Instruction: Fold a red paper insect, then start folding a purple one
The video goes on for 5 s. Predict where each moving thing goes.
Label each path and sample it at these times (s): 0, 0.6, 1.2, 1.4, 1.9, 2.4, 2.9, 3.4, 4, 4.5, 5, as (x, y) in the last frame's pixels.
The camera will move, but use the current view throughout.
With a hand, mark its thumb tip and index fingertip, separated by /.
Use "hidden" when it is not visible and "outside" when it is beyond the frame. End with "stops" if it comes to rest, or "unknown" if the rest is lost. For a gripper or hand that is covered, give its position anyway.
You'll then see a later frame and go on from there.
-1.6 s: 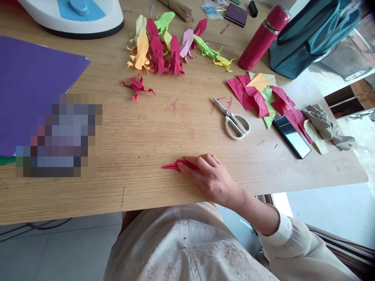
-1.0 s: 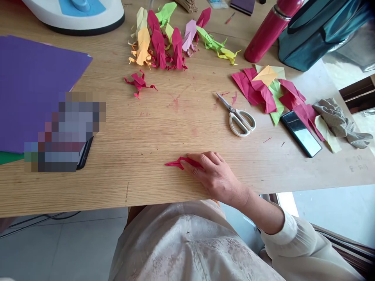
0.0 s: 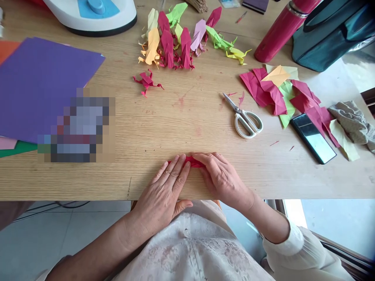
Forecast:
left hand: (195, 201)/(191, 163) (199, 201)/(192, 167) (200, 200)/(192, 165) (201, 200)/(192, 164) (201, 198)/(191, 165) (198, 202)/(189, 164) (203, 202)/(196, 164) (206, 207)/(199, 165) (207, 206)/(199, 164) (205, 204)/(199, 164) (208, 201)/(200, 163)
right hand: (202, 171)/(191, 158) (209, 176)/(197, 164) (205, 172)/(194, 159) (205, 174)/(195, 158) (207, 175)/(196, 156) (206, 177)/(197, 159) (206, 176)/(197, 159) (222, 170)/(211, 157) (217, 174)/(207, 168) (204, 165)/(206, 169) (219, 175)/(213, 174)

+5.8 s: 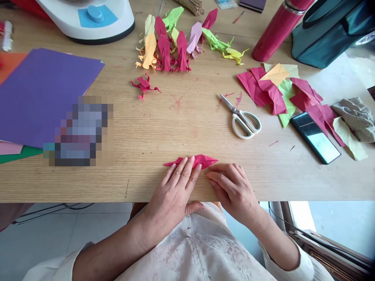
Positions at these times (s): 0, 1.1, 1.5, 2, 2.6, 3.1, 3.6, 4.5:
left hand: (206, 205)/(200, 166) (184, 197)/(197, 170) (182, 185)/(194, 171) (178, 183)/(192, 170) (181, 185)/(191, 168) (180, 187)/(191, 170) (185, 190)/(191, 169) (197, 193)/(194, 169)
right hand: (215, 181)/(206, 177) (210, 179)/(197, 169) (208, 182)/(192, 174) (207, 176)/(194, 167) (206, 179)/(192, 170) (206, 174)/(190, 169) (206, 175)/(190, 164) (203, 180)/(192, 167)

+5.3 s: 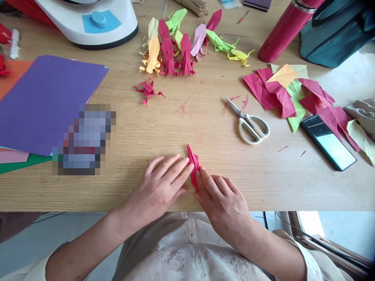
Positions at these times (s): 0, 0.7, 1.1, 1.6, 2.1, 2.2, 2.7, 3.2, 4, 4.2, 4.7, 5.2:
left hand: (186, 186)/(194, 167) (193, 187)/(195, 164) (197, 187)/(195, 160) (199, 176)/(193, 153) (195, 169)/(194, 151) (193, 168)/(194, 150) (183, 159)/(187, 143) (189, 177)/(201, 164) (192, 168)/(193, 145) (191, 166)/(185, 145) (193, 173)/(190, 167) (203, 171)/(199, 161)
right hand: (199, 191)/(194, 178) (200, 191)/(195, 180) (201, 191)/(194, 179) (200, 191)/(197, 186) (200, 191)/(194, 180) (200, 191)/(194, 179) (200, 191)/(195, 182) (200, 191)/(195, 183) (199, 190)/(194, 181) (202, 190)/(195, 176) (205, 175)/(205, 177) (204, 174)/(206, 175)

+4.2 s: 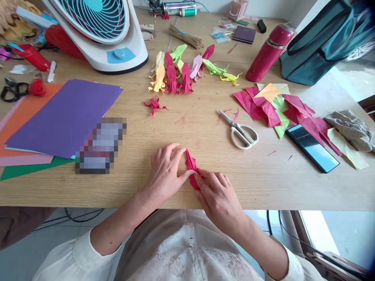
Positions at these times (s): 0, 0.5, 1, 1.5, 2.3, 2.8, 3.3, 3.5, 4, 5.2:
partly folded red paper insect: (192, 169) (196, 177) (198, 171) (193, 139) (195, 141) (193, 142) (194, 147) (193, 145) stops
left hand: (190, 168)/(185, 150) (192, 174)/(189, 169) (200, 170)/(196, 162) (201, 137)/(190, 139) (197, 142)/(194, 143) (195, 145)/(193, 149) (196, 151)/(191, 156) (194, 149)/(188, 154) (193, 149)/(188, 155) (192, 148)/(188, 148)
right hand: (199, 189)/(193, 176) (203, 176)/(203, 178) (201, 173)/(202, 175) (194, 138)/(199, 141) (196, 140)/(201, 143) (197, 139)/(200, 141) (198, 140)/(205, 142) (199, 139)/(206, 143) (195, 145)/(198, 145) (202, 136)/(208, 136)

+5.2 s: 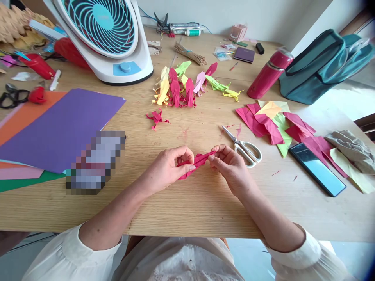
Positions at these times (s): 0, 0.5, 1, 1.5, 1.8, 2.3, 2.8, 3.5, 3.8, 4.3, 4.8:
partly folded red paper insect: (196, 162) (196, 161) (199, 176) (197, 176) stops
left hand: (196, 167)/(191, 167) (196, 165)/(195, 164) (194, 180)/(194, 181) (191, 178)/(193, 182) (192, 180)/(193, 184) (184, 186)/(193, 181) (181, 188)/(193, 181) stops
right hand: (207, 156)/(213, 155) (208, 156)/(213, 161) (210, 178)/(207, 180) (207, 177)/(205, 180) (200, 178)/(201, 180) (201, 177)/(198, 180) (204, 177)/(202, 180) (212, 175)/(208, 180) (210, 177)/(206, 180) (204, 176)/(205, 181) (204, 175)/(205, 181)

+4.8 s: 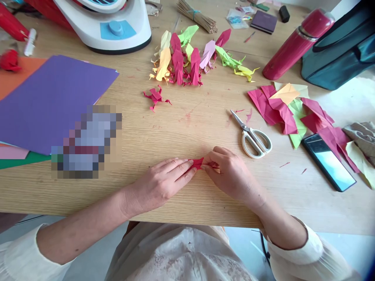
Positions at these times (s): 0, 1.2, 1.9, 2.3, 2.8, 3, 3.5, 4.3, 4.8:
left hand: (181, 177)/(196, 170) (184, 176)/(194, 170) (186, 176)/(199, 166) (186, 176)/(198, 168) (187, 176)/(197, 165) (185, 177)/(198, 166) (186, 179)/(201, 167) (193, 188)/(202, 168) (197, 192)/(202, 168)
right hand: (207, 164)/(208, 170) (211, 172)/(209, 179) (211, 175)/(210, 183) (212, 175)/(204, 173) (208, 178)/(208, 181) (212, 180)/(209, 181) (213, 183)/(210, 183) (225, 183)/(216, 177) (210, 189)/(206, 174)

